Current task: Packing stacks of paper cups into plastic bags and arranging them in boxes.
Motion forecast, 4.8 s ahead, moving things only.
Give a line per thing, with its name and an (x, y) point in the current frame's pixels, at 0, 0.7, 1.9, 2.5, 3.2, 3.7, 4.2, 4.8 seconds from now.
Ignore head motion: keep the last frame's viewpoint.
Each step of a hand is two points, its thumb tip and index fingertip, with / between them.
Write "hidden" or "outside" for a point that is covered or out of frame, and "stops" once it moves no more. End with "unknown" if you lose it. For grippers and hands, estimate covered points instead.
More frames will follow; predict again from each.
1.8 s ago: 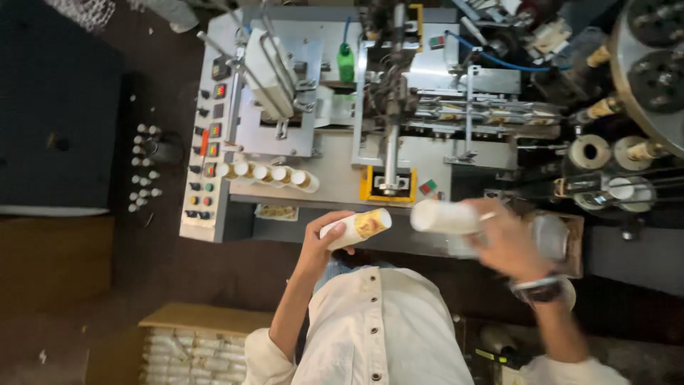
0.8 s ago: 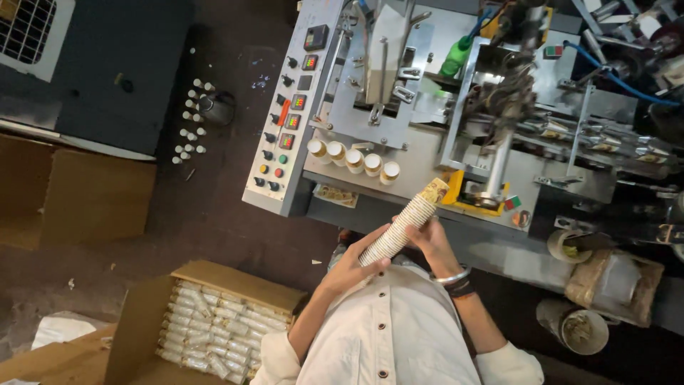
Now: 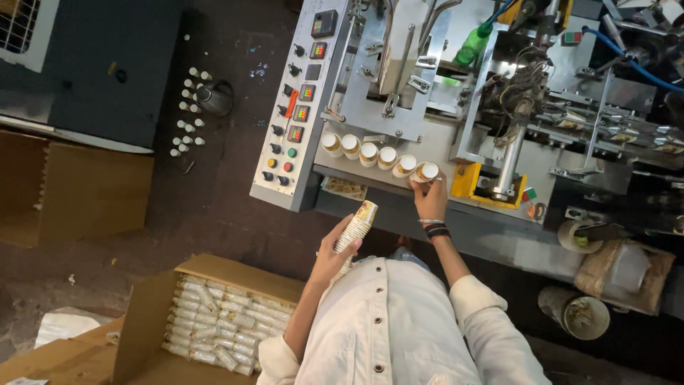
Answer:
stack of paper cups: (356, 227) (372, 223) (362, 221) (391, 224) (366, 225) stops
left hand: (361, 242)/(354, 218) (372, 234)/(371, 209) (363, 231)/(360, 209) (391, 235)/(393, 209) (366, 234)/(367, 211) stops
right hand: (411, 180)/(428, 174) (415, 190)/(429, 171) (418, 174)/(432, 150) (434, 196)/(441, 178) (414, 179)/(432, 161) (439, 183)/(457, 174) (434, 187)/(454, 173) (419, 182)/(430, 171)

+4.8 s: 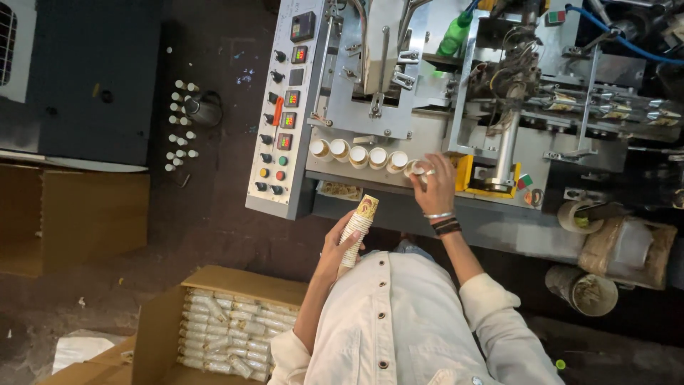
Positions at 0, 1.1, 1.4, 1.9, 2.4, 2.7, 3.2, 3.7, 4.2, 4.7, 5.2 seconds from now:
stack of paper cups: (359, 226) (359, 225) (366, 223) (390, 215) (382, 216) (374, 218) (382, 217) (397, 217) (382, 215) (433, 228) (612, 154)
stack of paper cups: hidden hidden hidden hidden (447, 192) (435, 172) (435, 173) (442, 174) (441, 170) (449, 169) (449, 169)
left hand: (360, 233)/(358, 211) (360, 233)/(358, 211) (367, 230)/(365, 209) (369, 206)/(388, 212) (370, 209)/(387, 219) (361, 217)/(372, 212) (369, 217)/(377, 213) (384, 214)/(395, 214) (368, 213)/(382, 210) (418, 227)/(426, 218) (418, 218)/(422, 208)
right hand: (411, 174)/(420, 163) (426, 178)/(441, 162) (401, 174)/(418, 157) (411, 209)/(415, 192) (417, 206)/(428, 190) (424, 179)/(445, 168) (423, 184)/(448, 167) (426, 209)/(437, 190) (429, 175)/(462, 156) (425, 239)/(432, 216) (594, 148)/(629, 144)

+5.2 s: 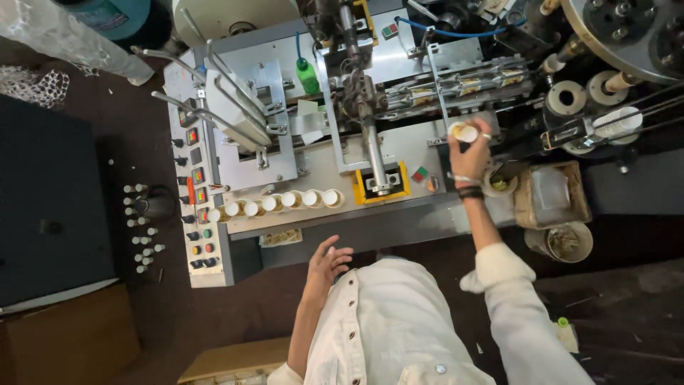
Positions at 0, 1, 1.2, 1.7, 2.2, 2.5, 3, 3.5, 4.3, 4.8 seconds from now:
stack of paper cups: (331, 198) (331, 198) (331, 198) (331, 198) (331, 198) (331, 198) (331, 198) (331, 198) (316, 302) (287, 317)
clear plastic bag: hidden (462, 212) (464, 215) (337, 253) (351, 249) (348, 252) (346, 278) (344, 223) (322, 296) (295, 312)
left hand: (332, 249)/(337, 238) (348, 249)/(350, 241) (342, 253)/(343, 245) (364, 255)/(350, 228) (331, 237)/(349, 237) (340, 243)/(346, 242) (348, 265)/(346, 268) (336, 211)/(342, 207) (340, 246)/(344, 243) (297, 280)/(299, 274)
right hand: (451, 133)/(473, 120) (434, 226)/(439, 211) (439, 221)/(438, 216) (367, 237)/(362, 238) (358, 232)/(354, 234) (354, 233)/(352, 234) (347, 261)/(354, 269) (346, 197)/(343, 188) (332, 254)/(326, 268) (291, 278)/(290, 270)

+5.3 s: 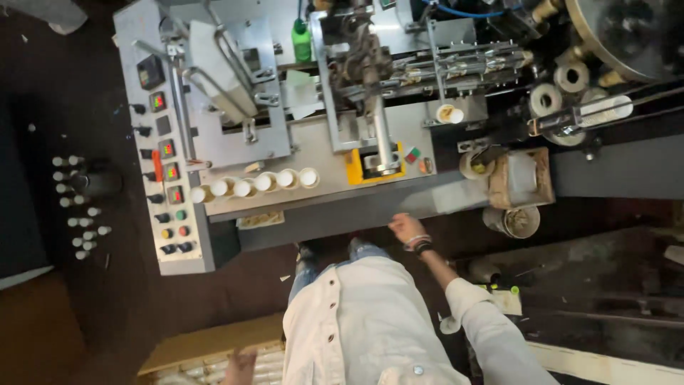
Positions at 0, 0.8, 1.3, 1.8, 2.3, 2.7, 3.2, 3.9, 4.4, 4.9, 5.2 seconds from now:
stack of paper cups: (308, 178) (308, 178) (308, 178) (308, 178) (308, 178) (308, 178) (308, 178) (346, 194) (337, 271) (307, 296) (270, 356)
clear plastic bag: hidden hidden hidden (358, 227) (347, 251) (350, 233) (361, 253) (348, 194) (338, 265) (306, 293) (269, 356)
left hand: (264, 354)/(259, 346) (325, 281)/(313, 267) (338, 256)/(323, 240) (357, 237)/(356, 235) (335, 225)/(342, 220) (345, 222)/(348, 219) (354, 230)/(351, 237) (336, 204)/(340, 201) (337, 220)/(340, 218) (316, 266)/(313, 265) (285, 353)/(265, 343)
right hand: (388, 225)/(392, 217) (367, 201)/(374, 189) unknown

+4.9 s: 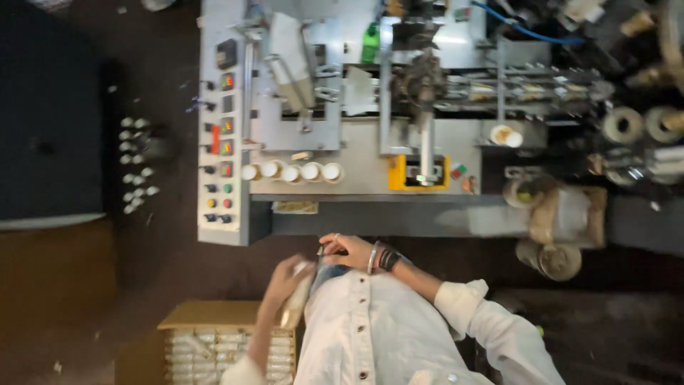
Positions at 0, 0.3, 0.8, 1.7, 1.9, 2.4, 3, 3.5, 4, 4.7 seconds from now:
stack of paper cups: (297, 296) (254, 346) hidden hidden hidden hidden hidden hidden hidden hidden
stack of paper cups: (332, 172) (332, 172) (332, 172) (332, 172) (332, 172) (332, 172) (332, 172) (332, 172) (355, 195) (325, 259)
clear plastic bag: (298, 293) (255, 345) hidden hidden hidden hidden hidden hidden hidden hidden
clear plastic bag: hidden hidden (474, 215) (374, 230) (368, 234) (339, 247) (322, 248) (347, 242) (356, 197) (325, 256)
left hand: (313, 268)/(310, 266) (270, 346)/(254, 331) (298, 283)/(294, 274) (377, 240)/(374, 235) (366, 240)/(362, 244) (351, 234)/(359, 236) (342, 235)/(342, 238) (330, 214)/(329, 228) (342, 208)/(346, 200) (324, 232)/(333, 234)
right hand: (328, 257)/(322, 239) (436, 222)/(448, 219) (434, 218)/(447, 205) (389, 229)/(384, 229) (388, 226)/(379, 208) (348, 227)/(340, 221) (357, 229)/(357, 238) (358, 212)/(354, 212) (354, 188)/(353, 183) (337, 208)/(336, 198)

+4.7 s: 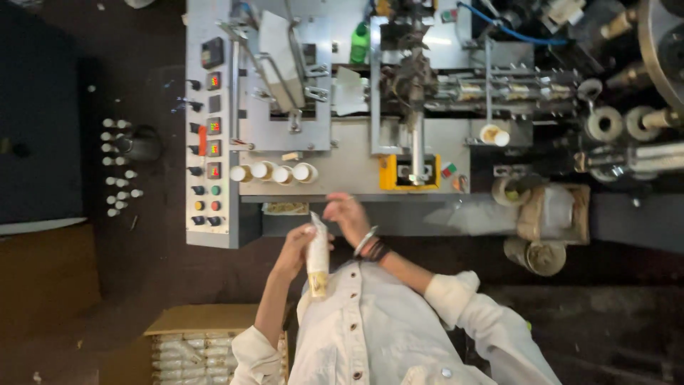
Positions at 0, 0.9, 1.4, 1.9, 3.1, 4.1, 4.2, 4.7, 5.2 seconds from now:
stack of paper cups: (305, 173) (305, 173) (305, 173) (305, 173) (305, 173) (319, 283) (318, 256) (272, 328) hidden
clear plastic bag: hidden (461, 222) (359, 232) (364, 235) (331, 260) (321, 278) (319, 253) (273, 325) hidden
left hand: (317, 233)/(326, 235) (292, 297)/(290, 288) (351, 244)/(338, 219) (356, 238)/(355, 237) (333, 253)/(335, 253) (330, 226)/(334, 227) (325, 229)/(328, 230) (288, 297)/(273, 291) (292, 299)/(289, 295)
right hand: (330, 208)/(328, 198) (423, 221)/(435, 211) (379, 227)/(373, 218) (379, 216)/(375, 215) (338, 254)/(343, 256) (327, 244)/(323, 251) (340, 210)/(332, 221) (361, 242)/(358, 232) (433, 227)/(449, 215)

